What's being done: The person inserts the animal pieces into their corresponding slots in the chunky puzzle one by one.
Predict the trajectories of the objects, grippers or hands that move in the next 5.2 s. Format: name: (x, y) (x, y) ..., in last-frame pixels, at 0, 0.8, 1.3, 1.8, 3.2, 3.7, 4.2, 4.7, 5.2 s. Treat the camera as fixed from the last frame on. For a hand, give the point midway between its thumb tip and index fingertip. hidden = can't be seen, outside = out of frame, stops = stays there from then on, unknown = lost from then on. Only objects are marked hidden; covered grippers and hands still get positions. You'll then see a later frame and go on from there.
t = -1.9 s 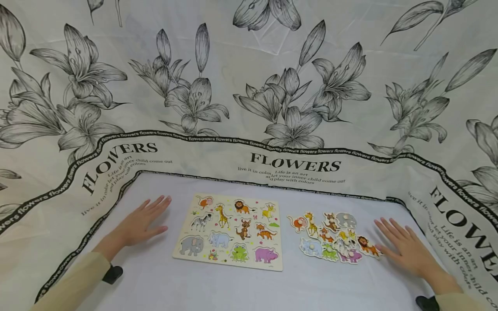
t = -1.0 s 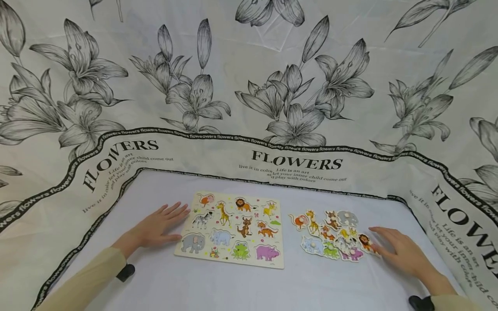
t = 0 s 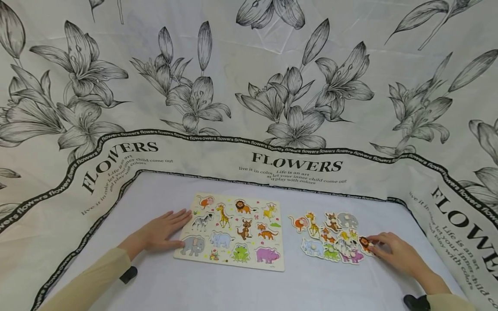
lion puzzle piece: (367, 245) (367, 246) (368, 246) (367, 245) (368, 245) (368, 243) (367, 241) (361, 237) (351, 233)
right hand: (373, 244) (375, 245) (375, 244) (376, 244) (376, 244) (377, 243) (375, 240) (369, 237) (358, 232)

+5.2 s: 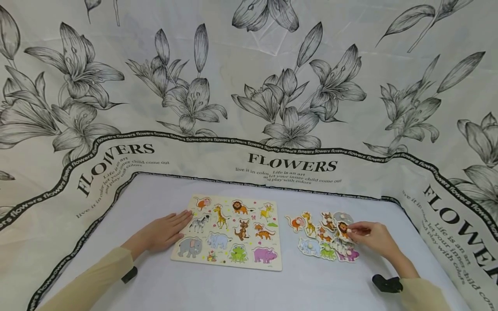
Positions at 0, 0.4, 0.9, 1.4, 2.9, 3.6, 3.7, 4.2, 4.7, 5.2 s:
lion puzzle piece: (346, 232) (337, 229) (323, 226) (307, 223) (271, 215) (258, 210) (256, 209) (246, 206) (243, 206) (241, 207)
right hand: (354, 230) (344, 228) (330, 225) (316, 221) (279, 214) (266, 209) (264, 208) (254, 205) (251, 205) (249, 205)

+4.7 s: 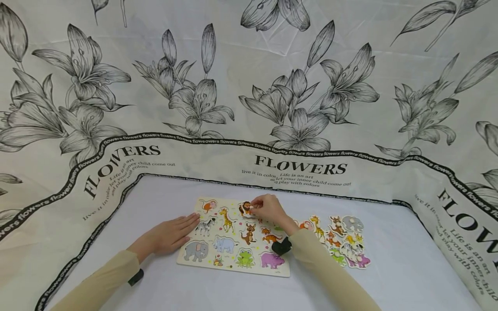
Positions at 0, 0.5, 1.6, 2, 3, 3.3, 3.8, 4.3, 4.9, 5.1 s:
right hand: (258, 208) (255, 208) (254, 209) (254, 209) (270, 209) (275, 210) (286, 212) (300, 216) (312, 220) (313, 222)

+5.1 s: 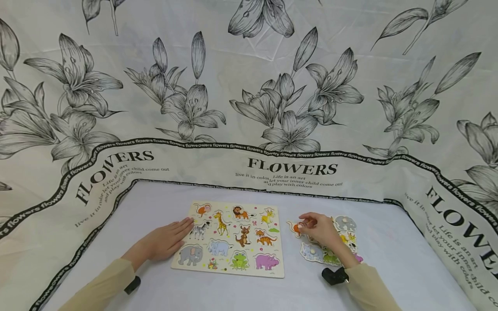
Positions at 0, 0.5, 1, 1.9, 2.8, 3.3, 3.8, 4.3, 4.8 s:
orange flamingo puzzle piece: (296, 228) (296, 228) (296, 228) (295, 229) (295, 226) (288, 222) (276, 218) (267, 217) (258, 215)
right hand: (306, 223) (305, 225) (305, 225) (305, 227) (305, 224) (297, 221) (285, 217) (276, 215) (268, 213)

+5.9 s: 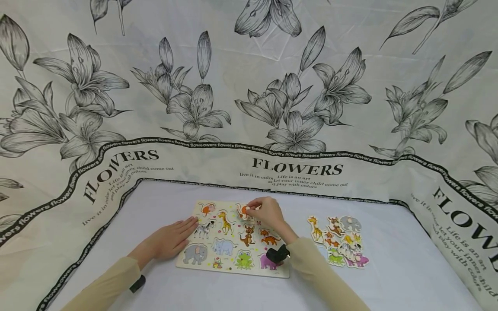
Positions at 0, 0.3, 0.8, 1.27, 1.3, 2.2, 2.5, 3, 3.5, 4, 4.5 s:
orange flamingo puzzle piece: (244, 211) (240, 209) (232, 207) (224, 207) (224, 207) (213, 206) (210, 205) (209, 206) stops
right hand: (254, 209) (249, 208) (241, 205) (234, 205) (234, 205) (223, 203) (220, 203) (220, 203) (218, 204) stops

